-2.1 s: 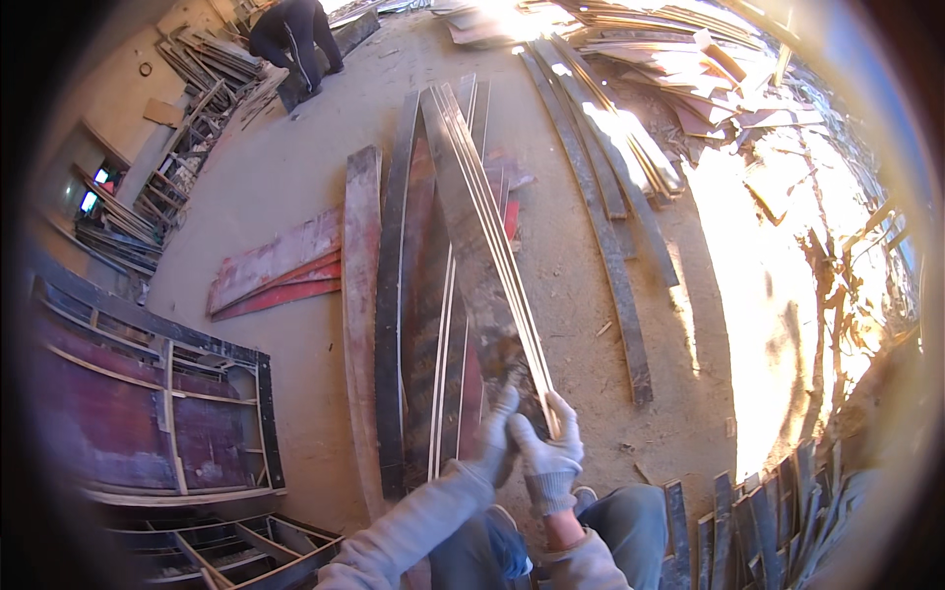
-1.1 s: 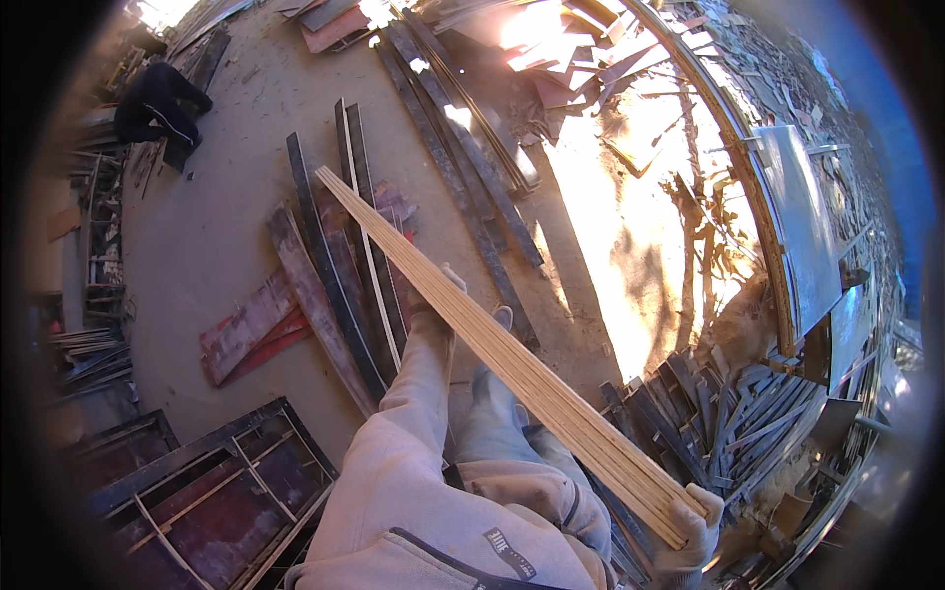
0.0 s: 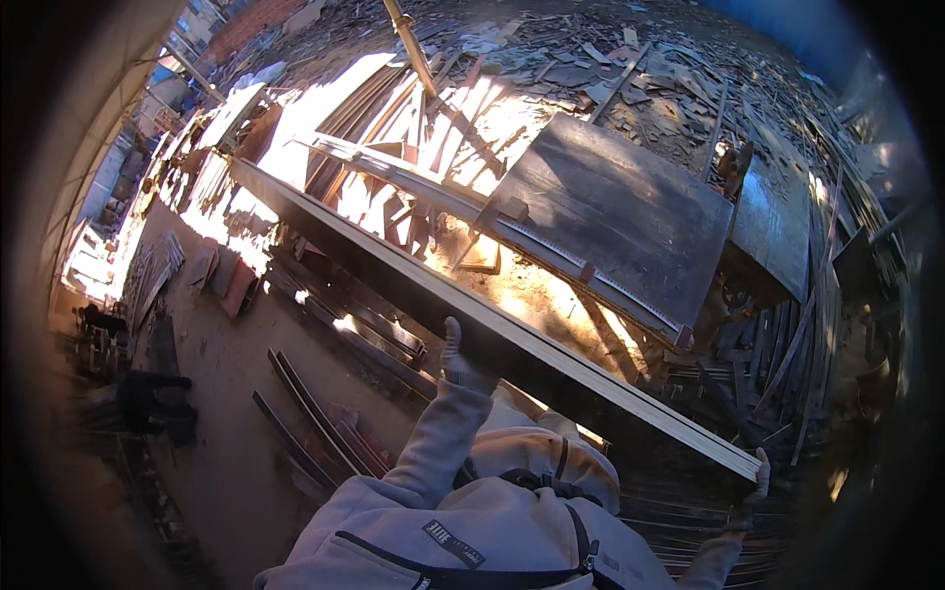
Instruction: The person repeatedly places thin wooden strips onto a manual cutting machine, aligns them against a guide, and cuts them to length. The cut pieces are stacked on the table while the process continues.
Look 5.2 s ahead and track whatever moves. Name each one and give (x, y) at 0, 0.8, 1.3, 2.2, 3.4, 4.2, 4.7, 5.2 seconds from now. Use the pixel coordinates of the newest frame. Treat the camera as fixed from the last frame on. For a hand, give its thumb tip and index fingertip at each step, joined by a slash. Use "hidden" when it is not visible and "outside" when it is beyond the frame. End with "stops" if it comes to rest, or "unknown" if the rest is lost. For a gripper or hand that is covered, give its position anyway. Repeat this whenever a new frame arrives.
bundle of long dark plywood strips: (480, 332) (629, 252) (623, 223) (664, 239) (546, 226) (548, 233) (572, 219) (584, 221)
left hand: (444, 321)/(480, 309) (579, 213)/(592, 230) (642, 284)/(671, 251) (639, 282)/(668, 258) (628, 272)/(649, 250) (580, 263)/(602, 249) (571, 256)/(600, 239) (587, 265)/(616, 241)
right hand: (765, 467)/(760, 450) (805, 362)/(791, 373) (726, 301)/(707, 311) (697, 306)/(701, 316) (719, 324)/(713, 333) (699, 330)/(700, 338) (662, 306)/(663, 279) (662, 305)/(667, 272)

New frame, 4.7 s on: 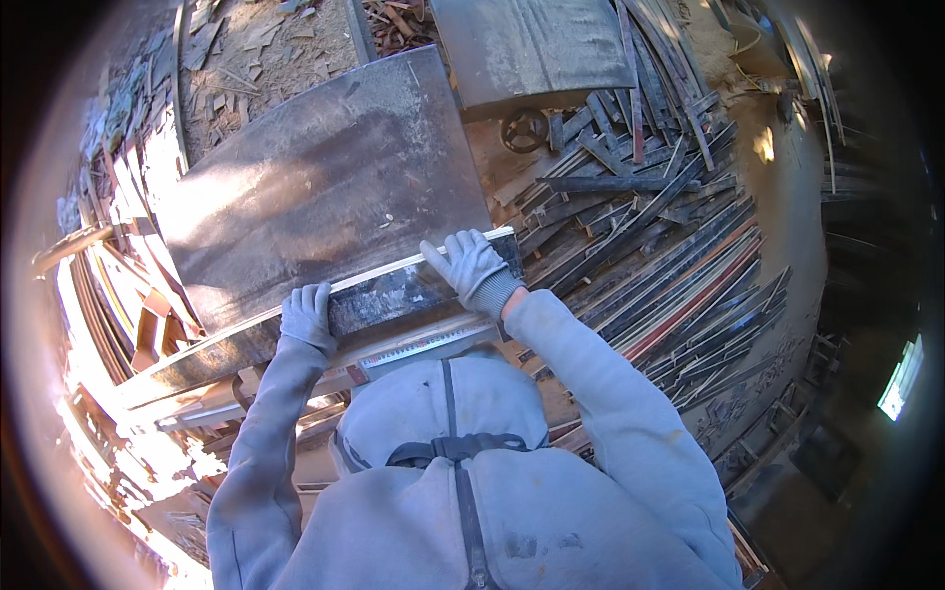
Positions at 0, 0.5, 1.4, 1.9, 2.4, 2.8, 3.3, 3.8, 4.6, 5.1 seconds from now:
bundle of long dark plywood strips: (288, 329) (297, 325) (297, 325) (306, 319) (326, 312) (325, 308) (266, 235) (237, 157) (234, 98) (227, 78)
sliding metal saw table with ruler fence: (332, 199) (332, 199) (332, 199) (332, 199) (332, 199) (332, 199) (300, 119) (282, 66) (281, 30) (279, 15)
left hand: (329, 328)/(328, 284) (349, 319)/(341, 271) (347, 322)/(342, 275) (416, 302)/(398, 257) (412, 316)/(403, 266) (409, 304)/(401, 259) (376, 208)/(368, 159) (335, 143)/(319, 87) (308, 102)/(303, 44) (302, 77)/(297, 25)
right hand: (455, 275)/(427, 242) (453, 280)/(424, 240) (476, 258)/(504, 233) (473, 265)/(514, 218) (461, 280)/(447, 251) (442, 279)/(422, 249) (416, 194)/(386, 148) (392, 110)/(367, 70) (369, 62)/(349, 25) (360, 41)/(342, 8)

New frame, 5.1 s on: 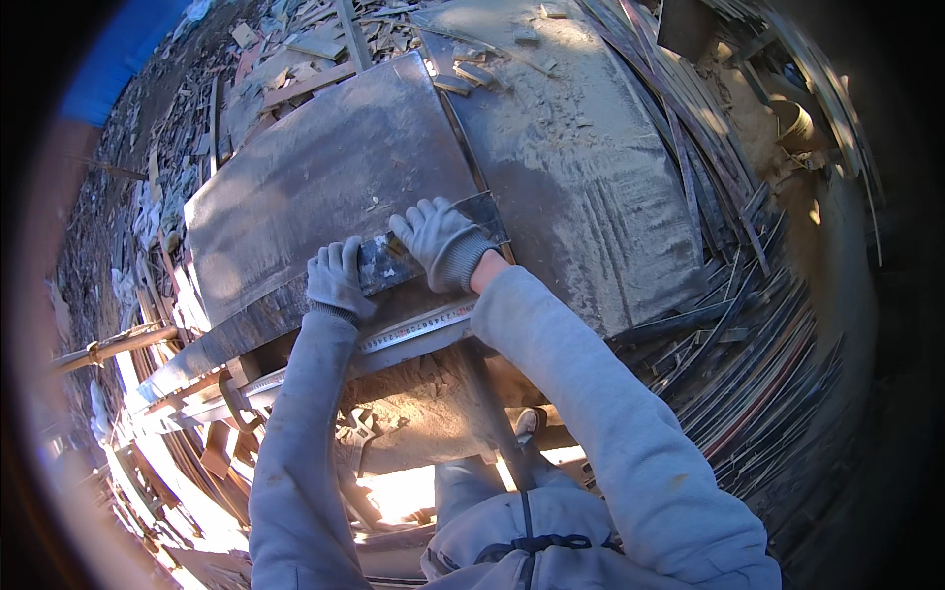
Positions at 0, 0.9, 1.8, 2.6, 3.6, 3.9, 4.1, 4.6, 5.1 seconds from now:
bundle of long dark plywood strips: (295, 302) (286, 276) (283, 258) (382, 436) (408, 495) (409, 490) (411, 494) (394, 502) (367, 456)
sliding metal saw table with ruler fence: (332, 199) (323, 187) (328, 166) (375, 321) (385, 380) (387, 382) (393, 383) (397, 394) (394, 391)
left hand: (374, 292)/(358, 236) (369, 266)/(352, 212) (371, 244)/(348, 192) (433, 433)/(413, 398) (451, 479)/(434, 451) (455, 478)/(434, 451) (461, 481)/(440, 452) (462, 481)/(452, 458) (405, 506)/(375, 505)
right hand: (431, 265)/(403, 218) (422, 242)/(396, 200) (417, 216)/(390, 174) (546, 415)/(575, 391) (561, 457)/(565, 443) (557, 451)/(561, 448) (589, 450)/(580, 460) (536, 406)/(550, 399) (564, 348)/(574, 344)

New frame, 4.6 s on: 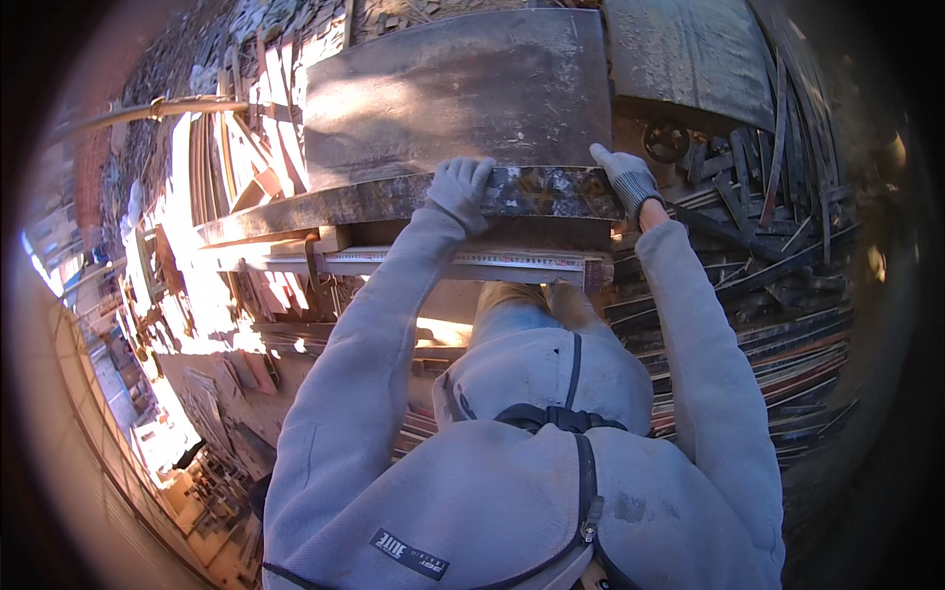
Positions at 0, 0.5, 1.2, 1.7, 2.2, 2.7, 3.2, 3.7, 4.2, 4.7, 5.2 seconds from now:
bundle of long dark plywood strips: (406, 198) (400, 163) (401, 166) (380, 175) (378, 195) (429, 222) (340, 155) (206, 373) (514, 328) (580, 229) (639, 227)
left hand: (486, 208)/(491, 159) (410, 232)/(379, 225) (521, 246)/(520, 240) (355, 200)/(394, 186) (329, 218)/(355, 187) (345, 219)/(371, 165) (230, 355)/(245, 256) (353, 445)/(333, 345) (449, 374)/(408, 321) (511, 270)/(489, 200) (571, 217)/(563, 181)
right hand: (592, 140)/(604, 163) (634, 97)/(643, 110) (637, 96)/(639, 113) (781, 112)/(774, 133) (876, 275)/(855, 256) (848, 440)/(860, 404) (667, 326)/(679, 322) outside/(131, 377) (756, 358)/(756, 262) (835, 251)/(813, 237) (862, 265)/(847, 254)

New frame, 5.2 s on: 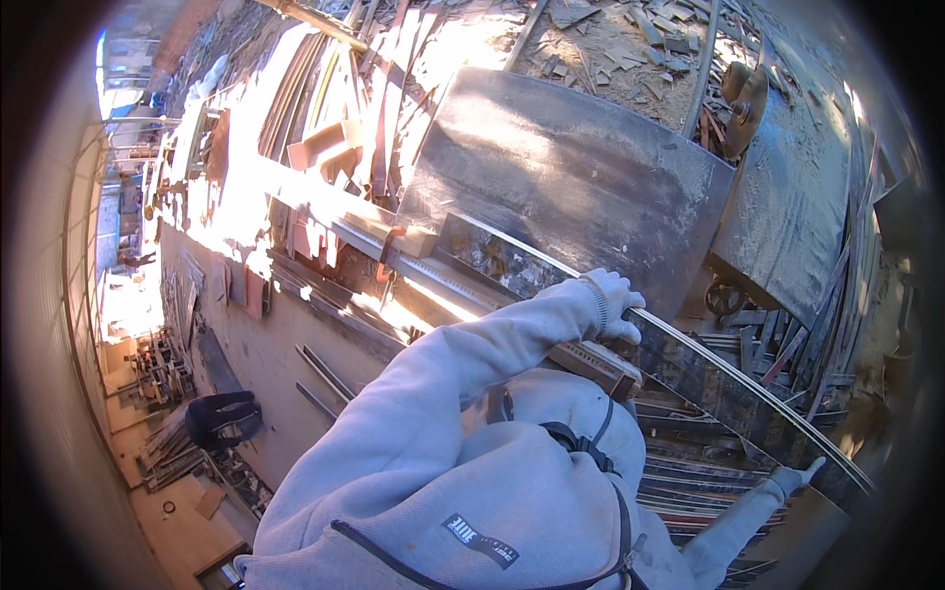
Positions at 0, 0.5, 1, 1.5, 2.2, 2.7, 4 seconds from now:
bundle of long dark plywood strips: (672, 361) (638, 362) (613, 361) (649, 378) (631, 375) (607, 368) (615, 361)
left hand: (634, 342)/(639, 304) (606, 342)/(611, 306) (541, 329)/(558, 289) (520, 326)/(539, 283) (525, 332)/(538, 288) (525, 327)/(536, 286) (544, 316)/(542, 283)
right hand: (825, 458)/(818, 444) (806, 446)/(795, 438) (780, 449)/(765, 445) (773, 438)/(755, 435) (755, 414)/(746, 430) (759, 451)/(748, 449) (770, 437)/(756, 428)

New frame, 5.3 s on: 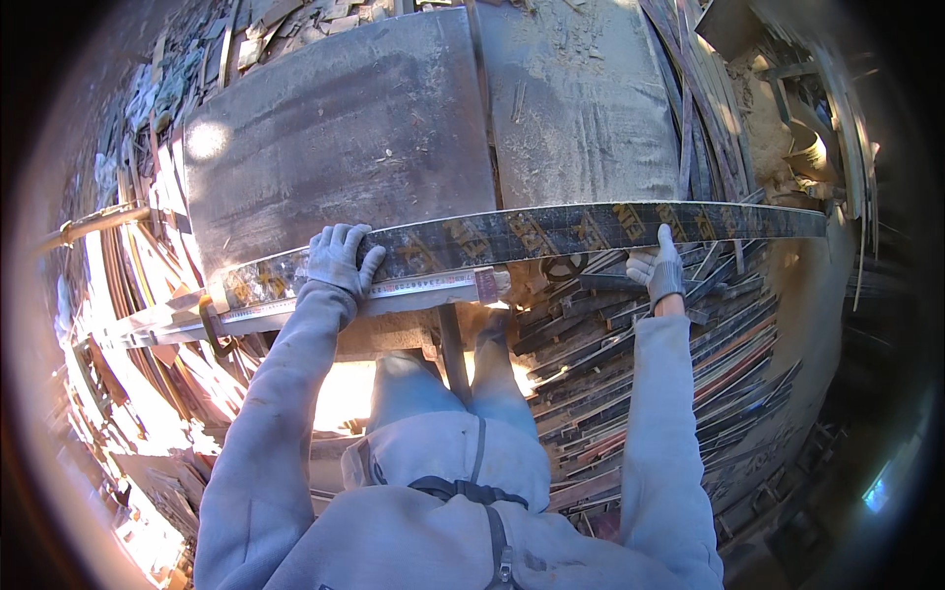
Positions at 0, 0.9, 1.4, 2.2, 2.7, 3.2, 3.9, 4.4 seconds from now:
bundle of long dark plywood strips: (539, 232) (538, 222) (542, 212) (526, 222) (522, 222) (515, 219) (660, 235) (643, 232)
sliding metal saw table with ruler fence: (347, 147) (341, 142) (340, 136) (334, 137) (330, 138) (328, 136) (329, 128) (332, 155)
stack of short dark plywood strips: hidden hidden hidden hidden hidden hidden (355, 243) (352, 265)
left hand: (377, 252)/(366, 228) (381, 240)/(364, 221) (379, 233)/(360, 205) (382, 253)/(360, 221) (378, 248)/(358, 220) (375, 242)/(357, 217) (371, 236)/(352, 211) (387, 262)/(361, 225)
right hand: (667, 219)/(640, 243) (448, 266)/(439, 289) (446, 258)/(433, 280) (587, 230)/(574, 175) (588, 226)/(574, 181) (583, 225)/(571, 177) (579, 221)/(579, 175) (611, 277)/(591, 235)

